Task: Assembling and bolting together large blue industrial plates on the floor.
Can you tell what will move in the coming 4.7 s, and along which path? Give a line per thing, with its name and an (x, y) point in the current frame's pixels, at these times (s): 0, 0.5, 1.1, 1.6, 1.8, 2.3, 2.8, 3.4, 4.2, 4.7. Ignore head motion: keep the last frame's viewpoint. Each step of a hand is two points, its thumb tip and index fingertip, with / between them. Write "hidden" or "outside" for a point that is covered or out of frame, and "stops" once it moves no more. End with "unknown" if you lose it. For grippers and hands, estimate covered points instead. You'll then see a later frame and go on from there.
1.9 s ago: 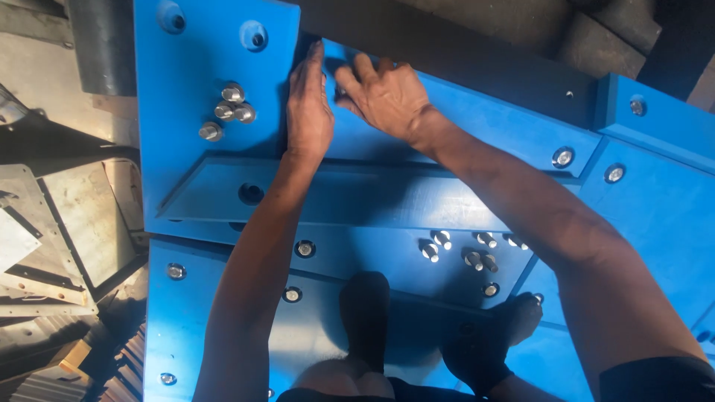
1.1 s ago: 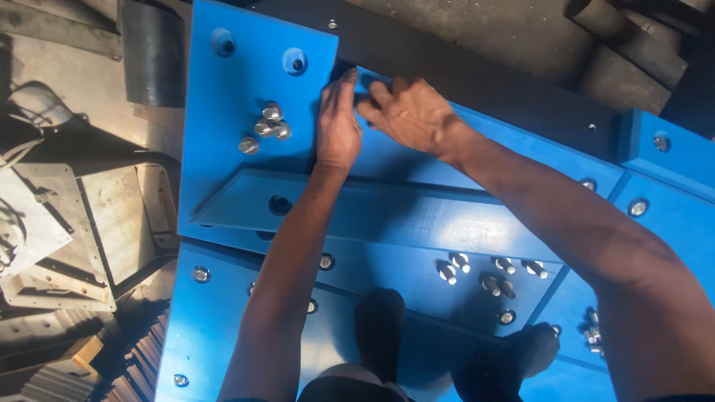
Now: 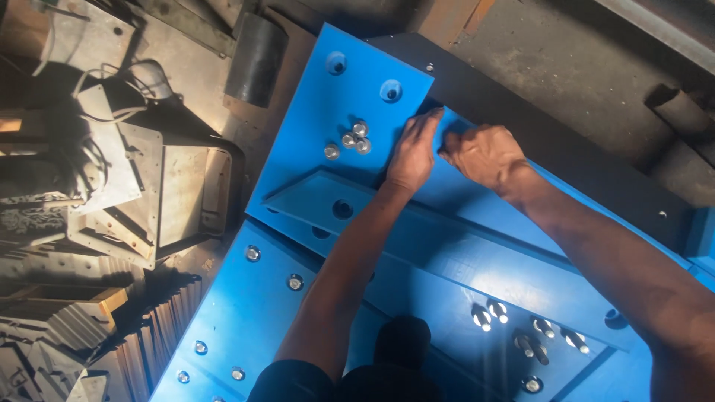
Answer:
left hand: (427, 141)/(440, 110) (430, 141)/(441, 111) (430, 143)/(443, 112) (430, 142)/(442, 111) (431, 145)/(443, 111) (432, 141)/(442, 111) (432, 137)/(446, 109) (443, 134)/(453, 113) (495, 337)/(511, 307) (499, 337)/(517, 308)
right hand: (447, 156)/(461, 146) (450, 160)/(458, 143) (460, 164)/(448, 143) (458, 161)/(457, 141) (466, 161)/(449, 143) (464, 159)/(456, 143) (473, 199)/(482, 185) outside (588, 390)/(607, 371) (563, 379)/(570, 355)

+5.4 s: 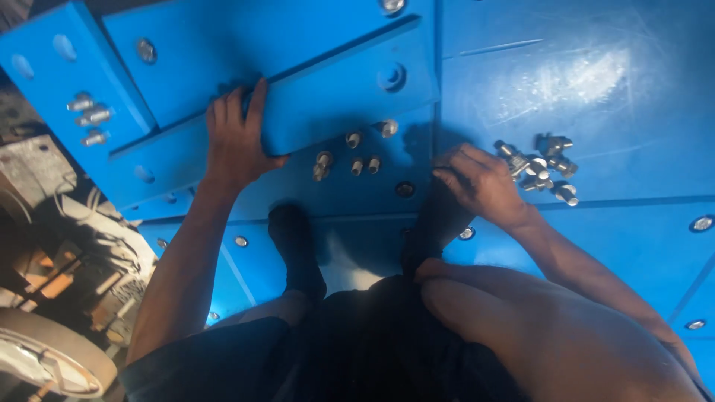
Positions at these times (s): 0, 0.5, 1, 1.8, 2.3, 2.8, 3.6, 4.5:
long blue plate with angled end: (274, 121) (259, 109) (234, 38) outside outside outside outside outside
left hand: (285, 159)/(260, 84) (272, 173)/(246, 59) (219, 99)/outside outside outside outside outside outside
right hand: (435, 176)/(435, 164) (466, 178)/(466, 170) (467, 114)/(473, 48) outside outside outside outside outside

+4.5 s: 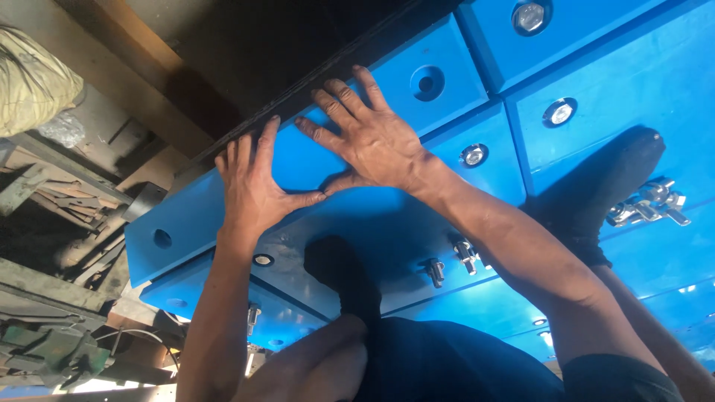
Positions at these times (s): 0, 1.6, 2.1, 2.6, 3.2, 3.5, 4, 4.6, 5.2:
long blue plate with angled end: (302, 162) (313, 156) (294, 163) (293, 161) (289, 161) (288, 160) (293, 161) (291, 161) (287, 164)
steel hex bolt: (501, 234) (501, 234) (493, 238) (501, 148) (477, 15) (423, 11) (417, 26) (438, 49) (431, 73)
left hand: (322, 200)/(276, 120) (339, 182)/(292, 117) (325, 190)/(275, 120) (328, 191)/(278, 118) (327, 190)/(279, 116) (324, 187)/(278, 115) (328, 188)/(279, 116) stops
right hand: (326, 194)/(299, 118) (577, 350)/(587, 318) (499, 247)/(486, 237) (485, 171)/(489, 145) (475, 28)/(468, 16) (432, 20)/(420, 2) (442, 27)/(412, 14) (445, 60)/(430, 38) (434, 88)/(424, 76)

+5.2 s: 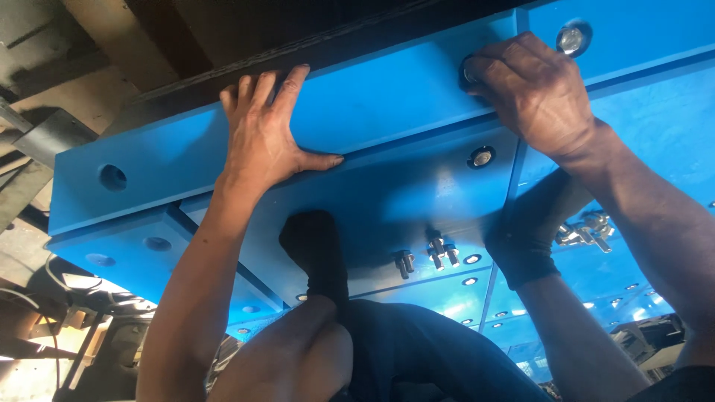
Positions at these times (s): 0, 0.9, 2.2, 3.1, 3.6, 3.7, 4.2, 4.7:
right hand: (479, 85)/(477, 71) (492, 79)/(470, 68) (459, 64)/(497, 72) (495, 84)/(485, 44) (469, 80)/(484, 55) (467, 80)/(483, 55) (486, 85)/(484, 55) (469, 79)/(500, 72)

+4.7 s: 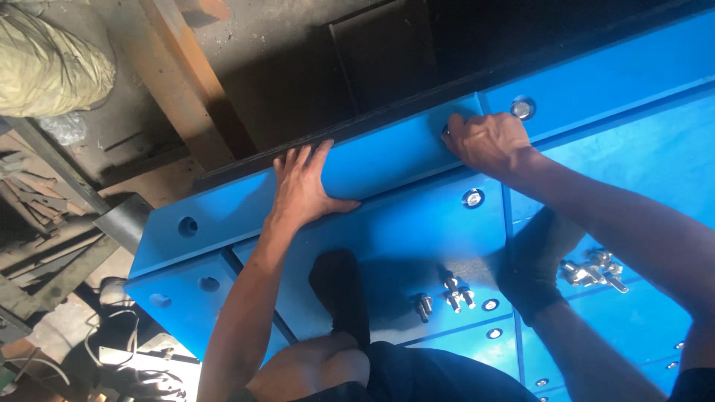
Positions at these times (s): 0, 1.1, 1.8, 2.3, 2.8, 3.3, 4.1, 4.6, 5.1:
right hand: (449, 138)/(471, 132) (450, 138)/(464, 126) (469, 140)/(452, 119) (474, 146)/(448, 127) (444, 141)/(461, 130) (463, 130)/(457, 108) (442, 138)/(463, 133) (469, 142)/(451, 123) (461, 131)/(460, 109)

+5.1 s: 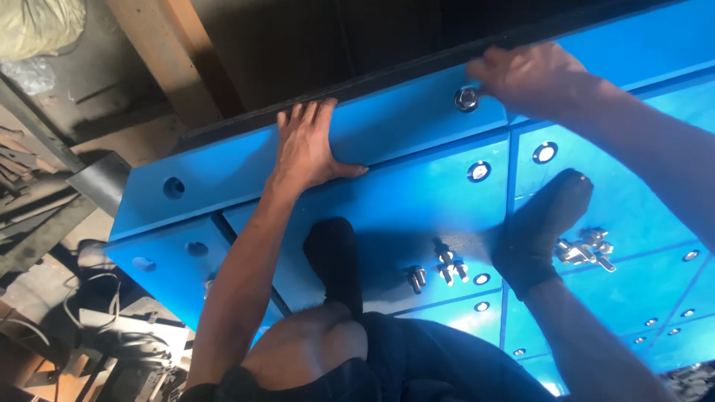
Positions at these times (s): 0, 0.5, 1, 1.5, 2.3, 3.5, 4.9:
long blue plate with angled end: (317, 144) (341, 141) (332, 147) (295, 167) (301, 173) (308, 166) (298, 171)
steel hex bolt: (446, 257) (446, 257) (445, 260) (399, 239) (194, 189) stops
left hand: (360, 177)/(330, 104) (364, 172)/(341, 104) (357, 174)/(333, 106) (327, 194)/(281, 129) (333, 186)/(288, 132) (338, 186)/(294, 130) (337, 190)/(304, 144)
right hand: (479, 90)/(479, 65) (496, 112)/(482, 102) (457, 276)/(438, 266) (387, 265)/(390, 252) (187, 207)/(164, 201) (175, 205)/(165, 198) (176, 213)/(176, 193)

